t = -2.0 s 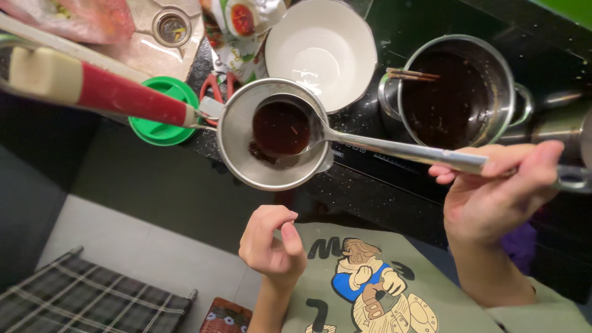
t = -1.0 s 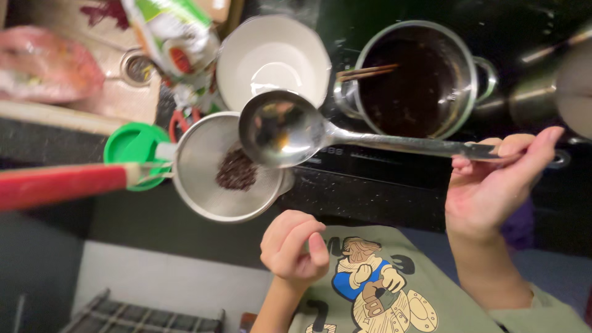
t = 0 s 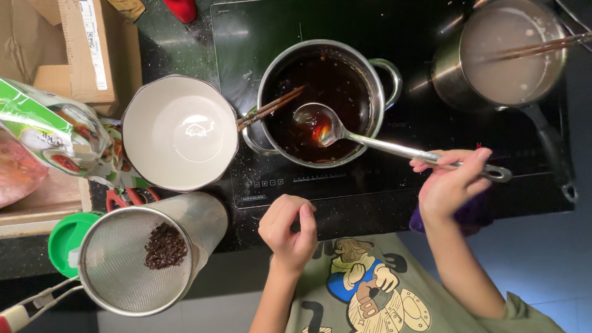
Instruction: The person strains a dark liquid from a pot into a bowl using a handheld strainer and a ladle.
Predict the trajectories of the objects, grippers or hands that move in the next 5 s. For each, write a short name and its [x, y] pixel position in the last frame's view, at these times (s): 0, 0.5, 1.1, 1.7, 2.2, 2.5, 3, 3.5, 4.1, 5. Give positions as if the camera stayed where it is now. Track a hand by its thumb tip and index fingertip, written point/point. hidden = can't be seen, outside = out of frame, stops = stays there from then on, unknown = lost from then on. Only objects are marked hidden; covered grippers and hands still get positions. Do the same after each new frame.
long steel ladle: [393, 149] [382, 141] [408, 128] [386, 122] [289, 164] [261, 197] [271, 195] [369, 126] [407, 142] [410, 128]
left hand: [306, 203]/[310, 209] [301, 203]/[306, 208] [299, 206]/[304, 212] [283, 242]/[286, 242] [233, 283]/[236, 278] [219, 292]/[220, 287] [224, 284]/[227, 280] [286, 237]/[288, 242] [331, 211]/[334, 218] [326, 208]/[330, 215]
right hand: [491, 150]/[449, 161] [483, 138]/[451, 152] [541, 139]/[498, 151] [559, 106]/[515, 144] [415, 111]/[386, 157] [385, 189]/[336, 187] [400, 211]/[352, 197] [535, 138]/[484, 158] [510, 149]/[464, 160] [531, 136]/[494, 145]

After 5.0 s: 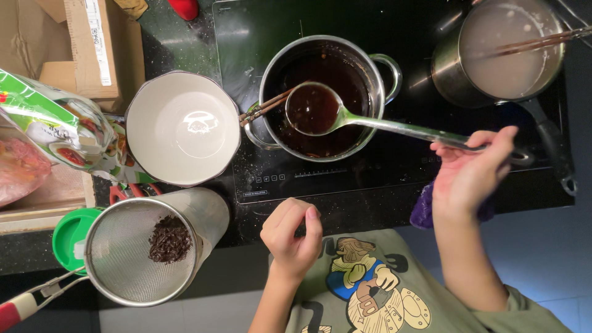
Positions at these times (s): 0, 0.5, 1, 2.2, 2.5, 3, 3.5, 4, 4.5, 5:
long steel ladle: [398, 128] [404, 127] [383, 109] [254, 217] [288, 179] [377, 129] [398, 144] [397, 135] [414, 129] [416, 120]
left hand: [311, 206]/[315, 213] [307, 210]/[310, 218] [289, 226]/[293, 233] [227, 276]/[235, 277] [244, 269]/[249, 270] [300, 217]/[303, 226] [337, 191]/[338, 201] [341, 188]/[342, 199] [338, 192]/[339, 203] [328, 205]/[329, 215]
right hand: [513, 136]/[478, 144] [526, 135]/[489, 147] [551, 105]/[505, 134] [397, 253]/[332, 239] [423, 156]/[376, 169] [515, 147]/[470, 165] [493, 152]/[456, 163] [493, 135]/[461, 149] [533, 138]/[496, 149] [573, 125]/[528, 150]

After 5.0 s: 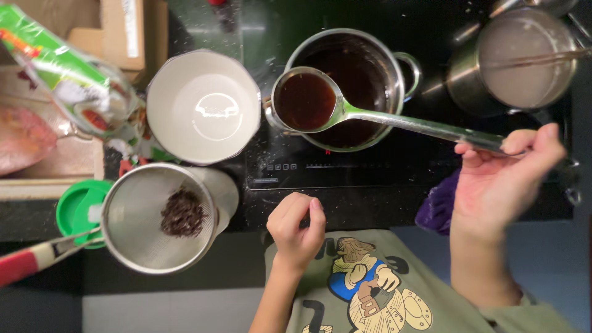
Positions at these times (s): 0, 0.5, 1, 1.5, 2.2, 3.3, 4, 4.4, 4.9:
long steel ladle: [407, 123] [331, 130] [298, 165] [293, 167] [418, 142] [412, 140] [426, 126] [397, 118] [310, 152]
left hand: [315, 199]/[316, 209] [273, 222]/[276, 229] [249, 237]/[253, 241] [262, 231]/[263, 237] [334, 198]/[332, 209] [345, 190]/[344, 202] [341, 195]/[340, 207] [321, 203]/[321, 215] [270, 225]/[273, 234]
right hand: [555, 136]/[511, 158] [486, 92]/[458, 138] [435, 167]/[383, 156] [422, 164]/[372, 164] [537, 168]/[485, 178] [519, 146]/[484, 155] [570, 136]/[524, 150] [568, 97]/[525, 134] [435, 110]/[393, 141]

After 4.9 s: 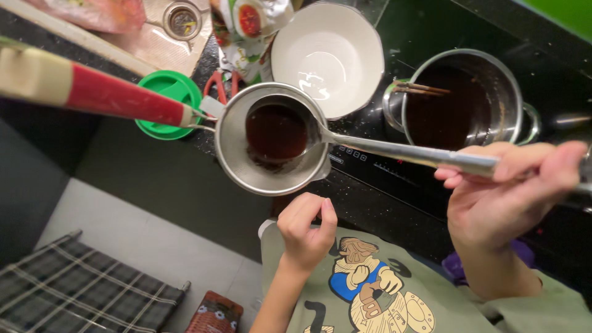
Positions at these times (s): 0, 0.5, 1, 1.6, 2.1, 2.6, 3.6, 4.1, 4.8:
long steel ladle: [402, 152] [390, 177] [444, 163] [519, 207] [485, 192] [504, 194] [487, 139] [428, 136] [426, 146]
left hand: [328, 200]/[325, 208] [334, 199]/[333, 207] [376, 199]/[371, 209] [436, 208]/[428, 216] [433, 206]/[427, 214] [428, 205]/[422, 215] [393, 199]/[388, 210] [358, 199]/[353, 211] [374, 202]/[366, 213]
right hand: [574, 166]/[497, 178] [525, 239]/[473, 217] outside/[541, 230] outside/[543, 255] [590, 237]/[544, 234] outside/[578, 245] outside outside/[535, 161] outside/[538, 175]

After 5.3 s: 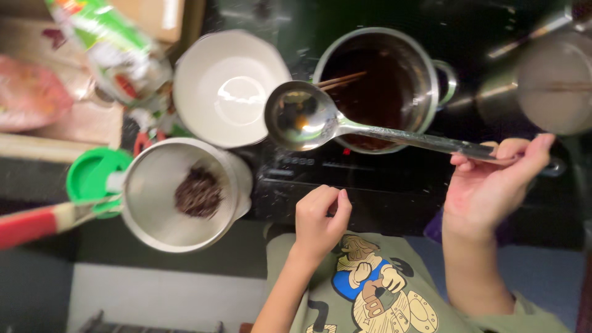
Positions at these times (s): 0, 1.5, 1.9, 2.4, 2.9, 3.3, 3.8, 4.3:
long steel ladle: [402, 137] [443, 127] [445, 127] [443, 134] [437, 110] [370, 96] [304, 135] [327, 143]
left hand: [345, 192]/[339, 205] [374, 187]/[365, 204] [368, 189]/[361, 204] [356, 185]/[353, 190] [350, 186]/[347, 191] [322, 188]/[319, 189] [282, 198]/[281, 204] [296, 196]/[292, 202]
right hand: [549, 149]/[502, 165] [559, 138]/[517, 146] [571, 145]/[529, 151] [577, 149]/[538, 153] outside/[564, 133] [529, 44]/[493, 96] [424, 147]/[393, 127] [471, 147]/[413, 139]

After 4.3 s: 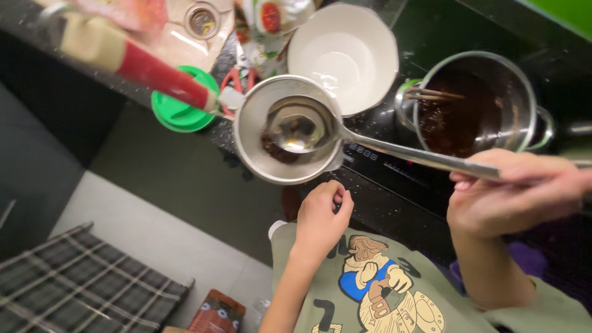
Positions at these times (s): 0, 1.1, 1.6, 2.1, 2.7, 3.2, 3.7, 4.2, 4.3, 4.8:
long steel ladle: [412, 154] [569, 206] [543, 198] [538, 201] [536, 193] [540, 166] [466, 126] [440, 141] [439, 157] [450, 149]
left hand: [348, 194]/[342, 198] [469, 228]/[461, 228] [470, 227]/[461, 227] [464, 223]/[456, 223] [447, 215]/[439, 216] [430, 210]/[421, 211] [389, 201]/[381, 205] [370, 198]/[363, 200] [370, 198]/[362, 199] [378, 200]/[371, 200]
right hand: [577, 203]/[505, 179] outside/[570, 238] outside outside outside outside outside outside/[551, 147] outside/[537, 170] outside/[548, 172]

